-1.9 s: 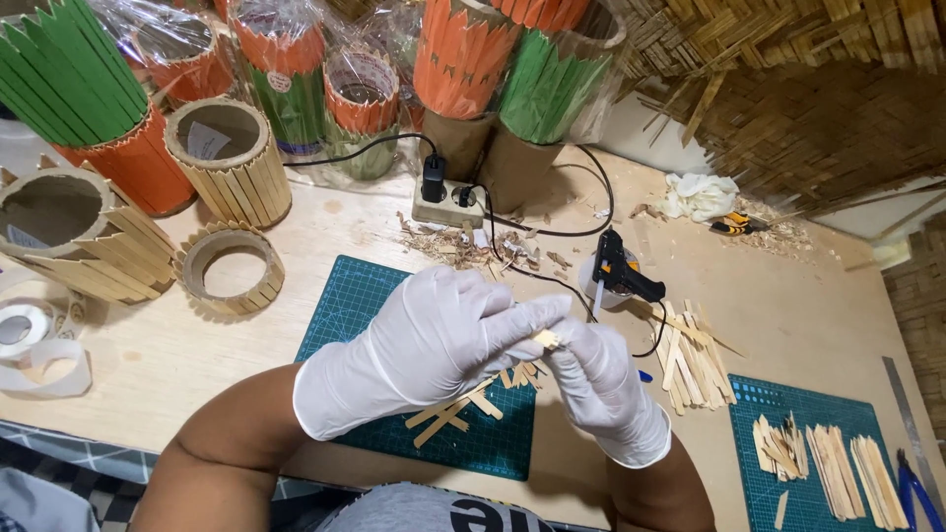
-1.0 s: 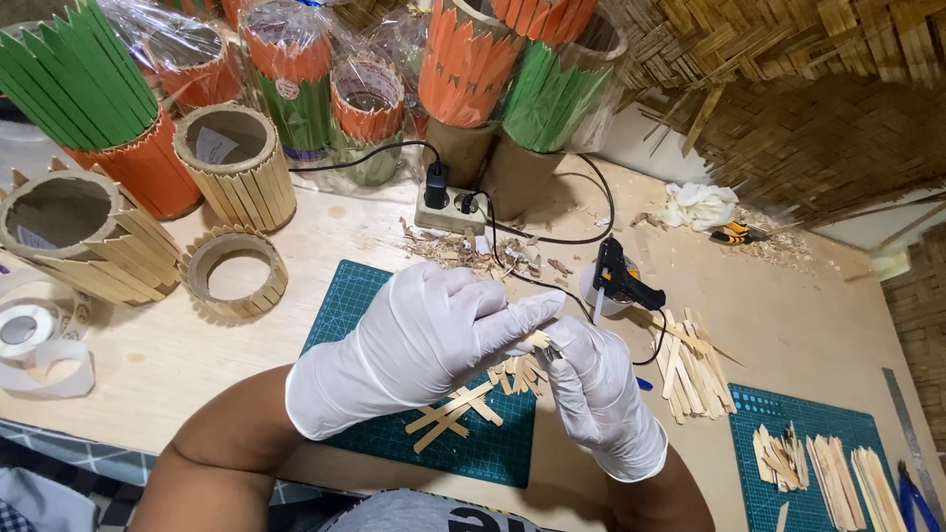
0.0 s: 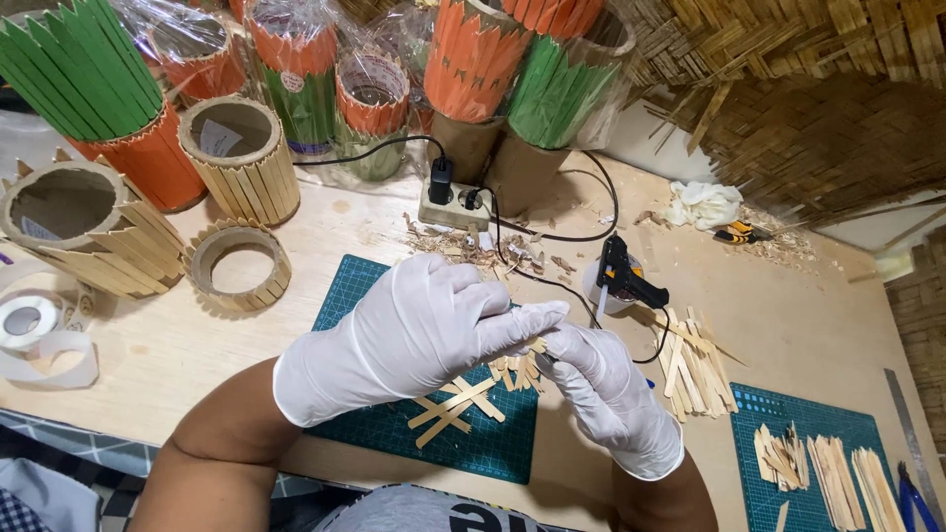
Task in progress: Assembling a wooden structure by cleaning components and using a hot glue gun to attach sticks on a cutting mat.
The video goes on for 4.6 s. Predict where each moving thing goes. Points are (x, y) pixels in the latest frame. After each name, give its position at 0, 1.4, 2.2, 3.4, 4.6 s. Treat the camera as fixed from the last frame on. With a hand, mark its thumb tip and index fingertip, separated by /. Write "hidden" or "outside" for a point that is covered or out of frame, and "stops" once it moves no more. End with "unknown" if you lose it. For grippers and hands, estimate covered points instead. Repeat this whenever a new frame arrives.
left hand: (499, 314)/(559, 306) (536, 347)/(561, 298) (536, 339)/(521, 323) (534, 342)/(547, 311) (531, 339)/(542, 309)
right hand: (558, 368)/(542, 335) (586, 364)/(550, 331) (571, 335)/(540, 335) (556, 342)/(535, 348) (547, 345)/(532, 361)

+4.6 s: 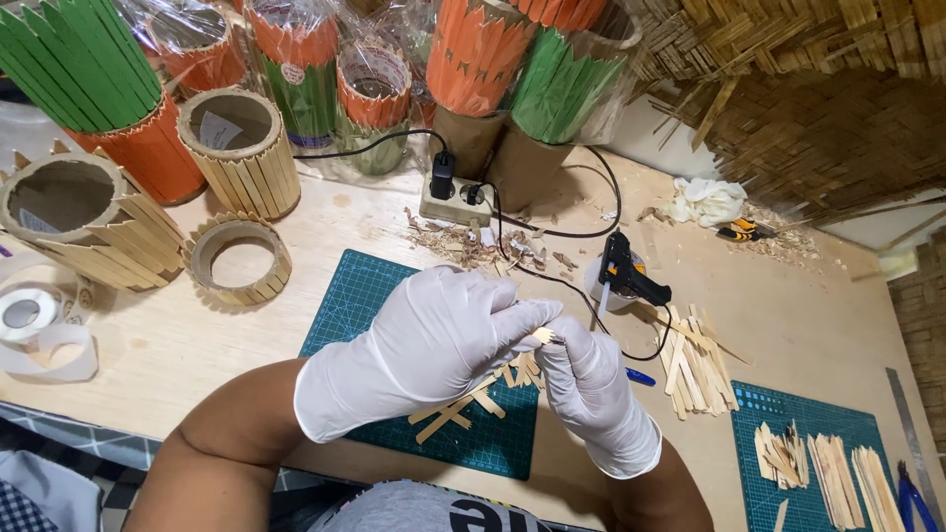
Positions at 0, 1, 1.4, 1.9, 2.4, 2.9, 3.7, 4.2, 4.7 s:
wooden craft stick with notched tip: (542, 335) (550, 352) (548, 351) (527, 356) (522, 363) stops
left hand: (536, 336)/(548, 305) (519, 333)/(557, 318) (527, 335)/(552, 319) (515, 350)/(490, 356) (511, 344)/(499, 372) (513, 352)/(500, 378) (520, 354)/(506, 376) (521, 356)/(497, 382) (522, 351)/(503, 377)
right hand: (551, 341)/(536, 357) (550, 357)/(534, 339) (549, 358)/(532, 335) (541, 364)/(527, 362) (511, 366)/(515, 369) (528, 369)/(523, 366) (529, 364)/(524, 365) (527, 371)/(526, 369) (531, 380)/(512, 362)

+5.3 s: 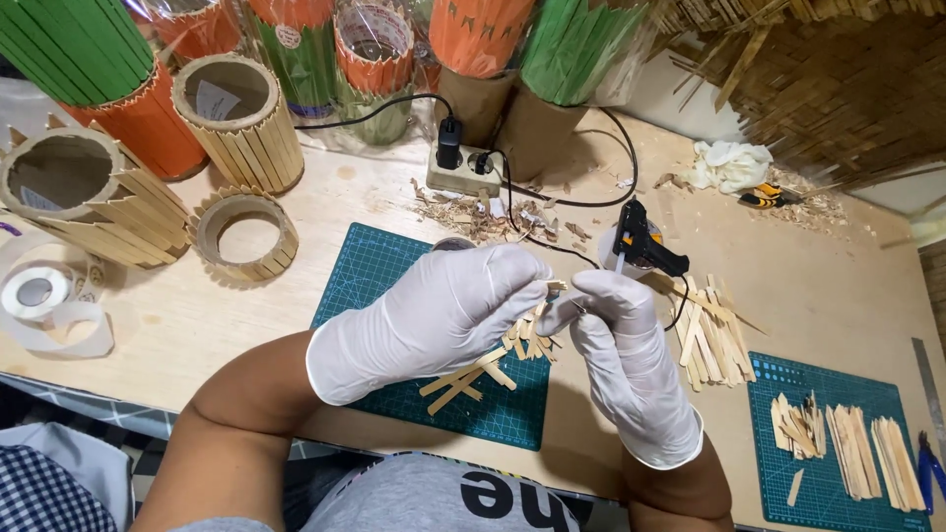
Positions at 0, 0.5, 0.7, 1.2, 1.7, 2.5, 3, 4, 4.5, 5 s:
wooden craft stick with notched tip: (553, 285) (555, 290) (550, 295) (543, 310) (543, 283) (558, 314) (521, 402) (469, 373) stops
pale yellow utility knife: hidden hidden hidden hidden (588, 348) (678, 404) (650, 406) stops
black hot glue gun: (641, 242) (641, 242) (641, 242) (641, 242) (641, 242) (641, 242) (641, 242) (639, 231) (782, 177) (595, 287)
tape core with glued sticks: (454, 247) (454, 247) (454, 247) (454, 247) (454, 247) (454, 247) (454, 247) (456, 265) (460, 245) (469, 264)
left hand: (539, 281)/(542, 294) (541, 290)/(538, 301) (535, 293)/(541, 302) (529, 303)/(538, 310) (551, 298)/(557, 309) (548, 338)/(568, 322) (515, 432)/(516, 425) (446, 321)/(456, 231) (459, 273)/(453, 212) (456, 259)/(473, 237)
right hand: (585, 315)/(579, 273) (585, 307)/(576, 284) (579, 311)/(559, 292) (577, 325)/(540, 304) (593, 311)/(567, 291) (613, 381)/(606, 375) (529, 436)/(544, 386) (666, 276)/(664, 220) (734, 215)/(742, 193) (582, 322)/(553, 310)

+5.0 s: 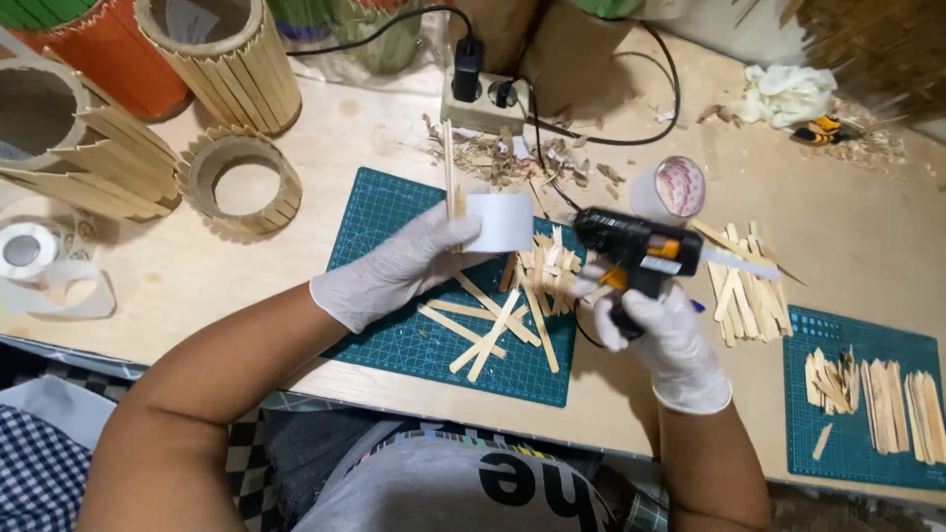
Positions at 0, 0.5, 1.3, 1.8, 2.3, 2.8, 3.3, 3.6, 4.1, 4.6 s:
black hot glue gun: (641, 251) (586, 289) (582, 281) (579, 281) (574, 277) (573, 278) (573, 279) (571, 288) (682, 180) (672, 180)
tape core with glued sticks: (491, 222) (503, 260) (496, 247) (495, 247) (495, 247) (496, 249) (495, 248) (492, 243) (486, 226) (484, 225)
left hand: (482, 220)/(497, 192) (488, 259)/(497, 217) (493, 269)/(476, 200) (492, 266)/(474, 197) (493, 265)/(473, 199) (492, 264)/(474, 202) (492, 264)/(475, 202) (496, 269)/(469, 192) (483, 239)/(483, 189) (488, 242)/(484, 181)
right hand: (623, 290)/(588, 274) (555, 334)/(546, 310) (555, 315)/(550, 316) (545, 315)/(550, 331) (541, 313)/(548, 344) (549, 304)/(555, 343) (552, 307)/(556, 343) (552, 315)/(556, 309) (684, 202)/(709, 178) (531, 305)/(505, 300)

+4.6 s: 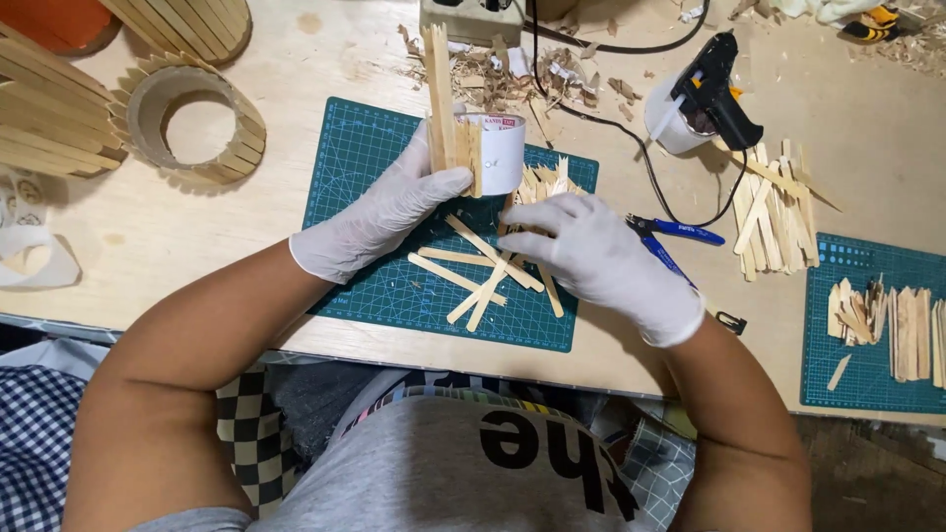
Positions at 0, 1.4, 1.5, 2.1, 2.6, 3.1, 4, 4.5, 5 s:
wooden craft stick with notched tip: (489, 290) (530, 181) (529, 180) (524, 180) (525, 176) (522, 175) (522, 175) (527, 153) (517, 145)
tape core with glued sticks: (480, 154) (492, 183) (493, 183) (492, 184) (492, 182) (493, 182) (493, 182) (491, 175) (485, 173)
left hand: (480, 177)/(474, 99) (497, 220)/(484, 135) (493, 220)/(484, 136) (496, 223)/(485, 137) (497, 220)/(485, 135) (498, 219)/(486, 136) (499, 220)/(486, 139) (485, 201)/(478, 126) (499, 210)/(469, 119)
right hand: (534, 244)/(505, 241) (535, 141)/(562, 96) (532, 143)/(559, 98) (531, 142)/(554, 97) (531, 139)/(550, 93) (528, 141)/(545, 92) (531, 140)/(546, 91) (547, 145)/(583, 56) (501, 212)/(522, 155)

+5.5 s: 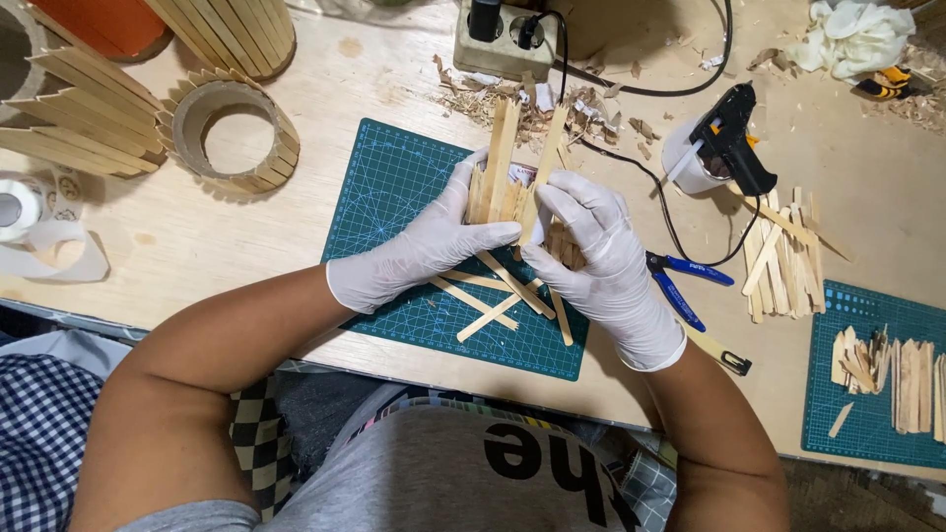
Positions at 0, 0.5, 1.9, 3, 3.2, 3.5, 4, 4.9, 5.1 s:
wooden craft stick with notched tip: (542, 174) (543, 175) (542, 167) (532, 172) (530, 171) (528, 161) stops
black hot glue gun: (729, 134) (729, 134) (723, 165) (601, 247) (596, 250) (604, 243) stops
left hand: (528, 240)/(501, 150) (528, 238)/(501, 151) (522, 229)/(503, 139) (509, 224)/(495, 141) (507, 223)/(496, 142) (507, 239)/(493, 144) stops
right hand: (525, 244)/(546, 188) (526, 242)/(547, 188) (681, 213)/(699, 183) (557, 285)/(540, 237) (545, 288)/(536, 237) (554, 278)/(544, 224) (565, 288)/(555, 242) (571, 278)/(573, 250) (568, 277)/(571, 251)

